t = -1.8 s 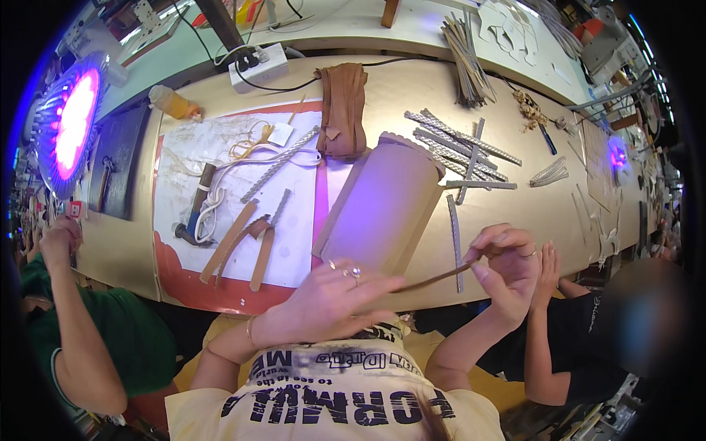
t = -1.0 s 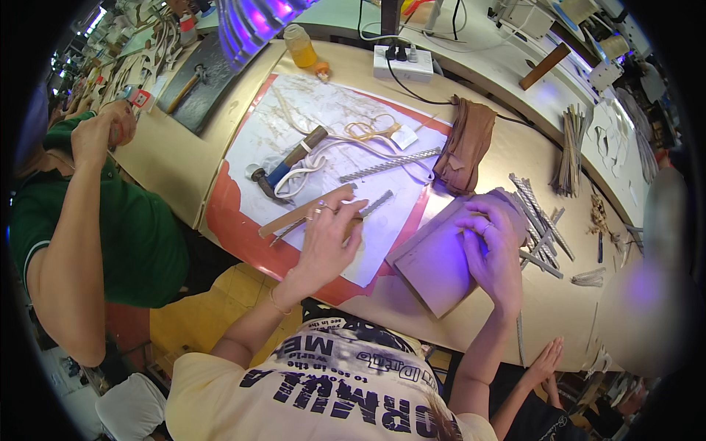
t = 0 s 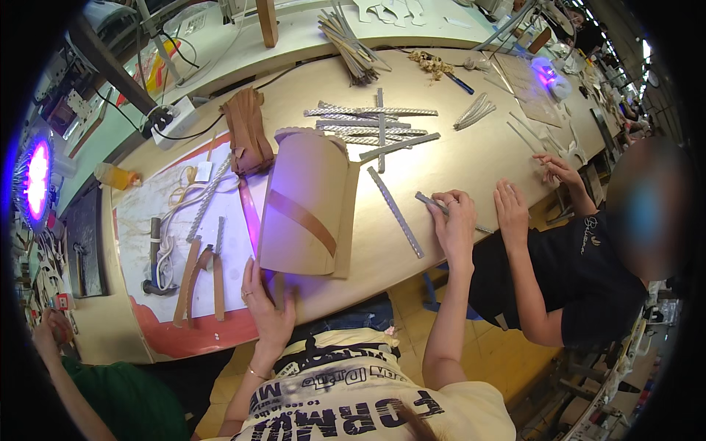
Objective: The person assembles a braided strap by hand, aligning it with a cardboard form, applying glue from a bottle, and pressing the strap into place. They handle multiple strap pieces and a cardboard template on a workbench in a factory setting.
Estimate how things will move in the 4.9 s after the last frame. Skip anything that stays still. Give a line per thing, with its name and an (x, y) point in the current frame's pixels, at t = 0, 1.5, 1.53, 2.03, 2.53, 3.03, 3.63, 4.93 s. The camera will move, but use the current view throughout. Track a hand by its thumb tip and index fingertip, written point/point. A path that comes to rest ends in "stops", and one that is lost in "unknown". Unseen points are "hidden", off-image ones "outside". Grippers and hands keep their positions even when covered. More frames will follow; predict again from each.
silver braided strap: (446, 209) (399, 182) (398, 178) (402, 173) (409, 171) (406, 171) (358, 145) (145, 143)
finned UV lamp: (33, 180) (33, 180) (33, 180) (33, 180) (51, 125) (94, 64) (144, 134) (144, 134)
left hand: (286, 289)/(255, 261) outside outside (48, 270)/(47, 248) (57, 173)/(70, 134) (105, 100)/(116, 76) (77, 166)/(93, 135) (122, 215)/(121, 200)
right hand: (435, 205)/(439, 195) (406, 186)/(407, 180) (407, 184)/(408, 177) (405, 180)/(408, 174) (412, 176)/(411, 173) (412, 179)/(411, 174) (362, 162)/(360, 151) (197, 136)/(195, 114)

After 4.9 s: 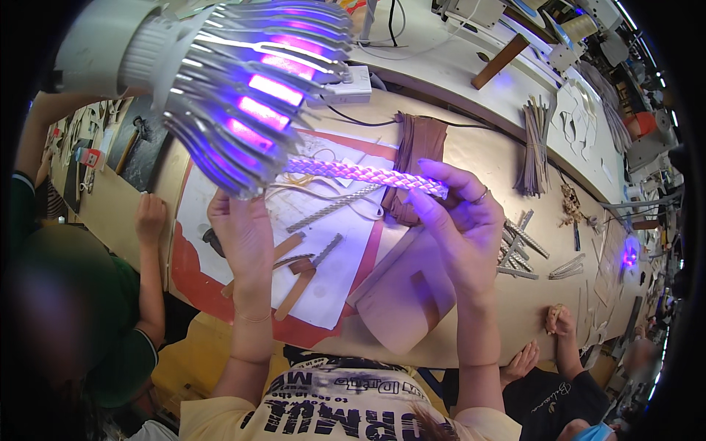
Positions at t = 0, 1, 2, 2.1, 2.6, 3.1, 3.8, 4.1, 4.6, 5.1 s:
silver braided strap: (359, 173) (372, 155) (431, 210) (432, 219) (416, 224) (521, 275) (515, 326) stops
silver braided strap: (515, 272) (515, 272) (515, 272) (515, 272) (515, 272) (515, 272) (503, 267) (512, 269) (389, 194) (386, 208)
left hand: (236, 178)/(241, 154) (256, 176)/(249, 139) (355, 172)/(329, 152) (351, 176)/(345, 165) (361, 173)/(351, 161) (404, 263)/(397, 217) (342, 262)/(347, 241) (330, 261)/(336, 244) (384, 219)/(400, 197) (366, 194)/(369, 178)
right hand: (414, 201)/(420, 164) (429, 176)/(477, 128) (463, 250)/(492, 204) (455, 257)/(479, 208) (426, 285)/(441, 225) (519, 290)/(522, 286) (497, 276)/(504, 266) (512, 269)/(516, 267) (411, 227)/(401, 222) (383, 202)/(375, 199)

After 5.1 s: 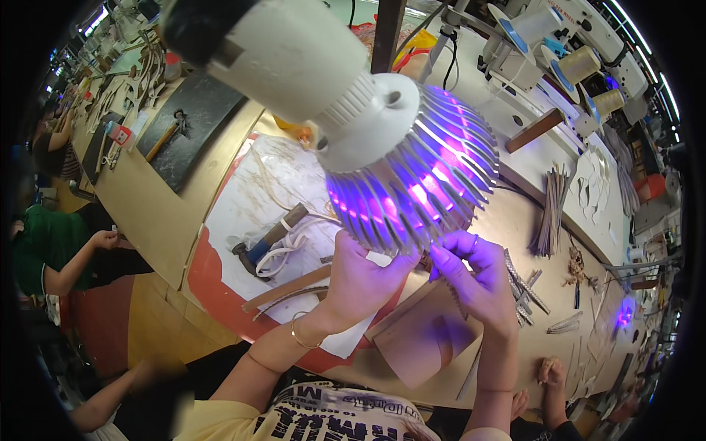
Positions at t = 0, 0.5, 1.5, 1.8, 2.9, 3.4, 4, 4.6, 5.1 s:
silver braided strap: (425, 257) (413, 230) (412, 218) (414, 218) (460, 270) (464, 277) (465, 277) (462, 276) (460, 275)
left hand: (416, 244)/(420, 230) (301, 185)/(314, 172) (306, 163)/(318, 151) (319, 168)/(332, 160) (405, 236)/(411, 239) (400, 251)/(406, 247) (403, 244)/(409, 243) (418, 238)/(425, 228) (435, 244)/(442, 235)
right hand: (433, 254)/(423, 249) (501, 236)/(452, 244) (468, 250)/(484, 192) (471, 249)/(498, 189) (505, 310)/(530, 268) (505, 320)/(530, 278) (505, 319)/(530, 277) (504, 323)/(529, 280) (505, 330)/(529, 287)

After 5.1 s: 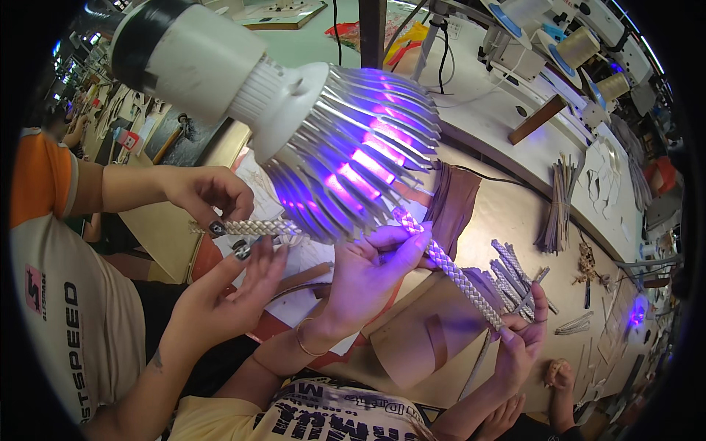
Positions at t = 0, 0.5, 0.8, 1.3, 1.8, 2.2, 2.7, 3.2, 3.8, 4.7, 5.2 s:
silver braided strap: (452, 271) (451, 276) (457, 288) (457, 301) (452, 303) (440, 336) (420, 346) (472, 349) (451, 315) (481, 345) (416, 303)
silver braided strap: (252, 228) (252, 228) (252, 228) (252, 228) (252, 228) (252, 228) (252, 228) (252, 228) (252, 228) (458, 398) (456, 323)
left hand: (421, 238)/(430, 229) (363, 259)/(385, 252) (346, 354)/(383, 357) (341, 381)/(378, 386) (350, 371)/(389, 385) (350, 374)/(379, 375) (353, 318)/(366, 308) (415, 287)/(421, 291) (414, 390)/(421, 382) (417, 397)/(433, 391) (344, 244)/(356, 234)
right hand: (504, 331)/(533, 285) (504, 333)/(531, 288) (503, 339)/(531, 295) (497, 344)/(522, 304) (493, 343)/(515, 303) (516, 321)/(521, 302) (462, 302)/(463, 277) (482, 345)/(498, 310) (476, 355)/(488, 320) (469, 392)/(485, 356) (479, 328)/(495, 286)

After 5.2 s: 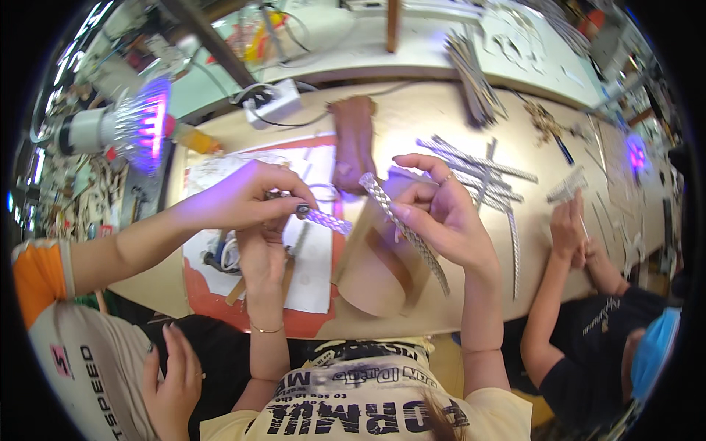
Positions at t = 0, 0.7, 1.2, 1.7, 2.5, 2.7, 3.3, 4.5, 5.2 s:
silver braided strap: (318, 217) (227, 187) stops
silver braided strap: (408, 232) (314, 187) (377, 203) (522, 304) (546, 318) (545, 317) hidden (581, 268) (581, 268)
silver braided strap: (487, 174) (487, 174) (487, 174) (487, 174) (487, 174) (487, 174) hidden (483, 165) (483, 143)
left hand: (256, 205)/(266, 193) (277, 175)/(291, 160) (362, 156)/(381, 154) (539, 245)/(534, 257) (559, 275)/(552, 279) (562, 274)/(553, 279) (570, 286)/(568, 280) (405, 387)/(433, 384) (409, 249)/(421, 227)
right hand: (399, 214)/(397, 167) (307, 165)/(305, 128) (383, 191)/(403, 133) (502, 273)/(498, 260) (472, 284)/(466, 276) (469, 279)/(463, 267) (477, 281)/(475, 266) (454, 170)/(457, 159) (477, 155)/(483, 152)

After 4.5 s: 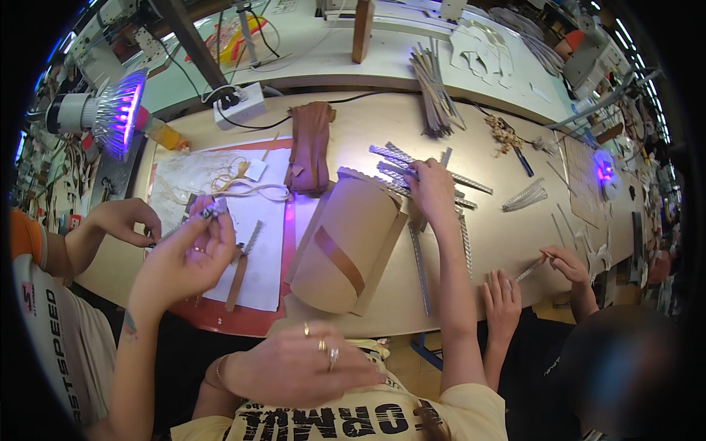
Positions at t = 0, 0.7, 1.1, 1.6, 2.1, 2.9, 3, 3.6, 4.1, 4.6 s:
silver braided strap: (438, 174) (436, 151) (321, 140) (271, 144) (274, 138) (254, 135) (251, 135) (249, 141) (292, 140) (400, 160)
left hand: (345, 381)/(373, 379) (350, 246)/(363, 225) (309, 145)/(324, 141) (240, 146)/(252, 139) (218, 138)/(226, 134) (199, 146)/(204, 142) (200, 144)/(206, 140) (202, 172)/(206, 169) (286, 222)/(286, 215) (290, 245)/(293, 230)
right hand: (408, 177)/(412, 167) (429, 162)/(436, 159) (342, 158)/(347, 137) (294, 160)/(293, 138) (335, 157)/(333, 153) (306, 135)/(314, 97) (302, 132)/(313, 93) (295, 111)/(308, 70) (285, 89)/(304, 53) (380, 173)/(393, 116)

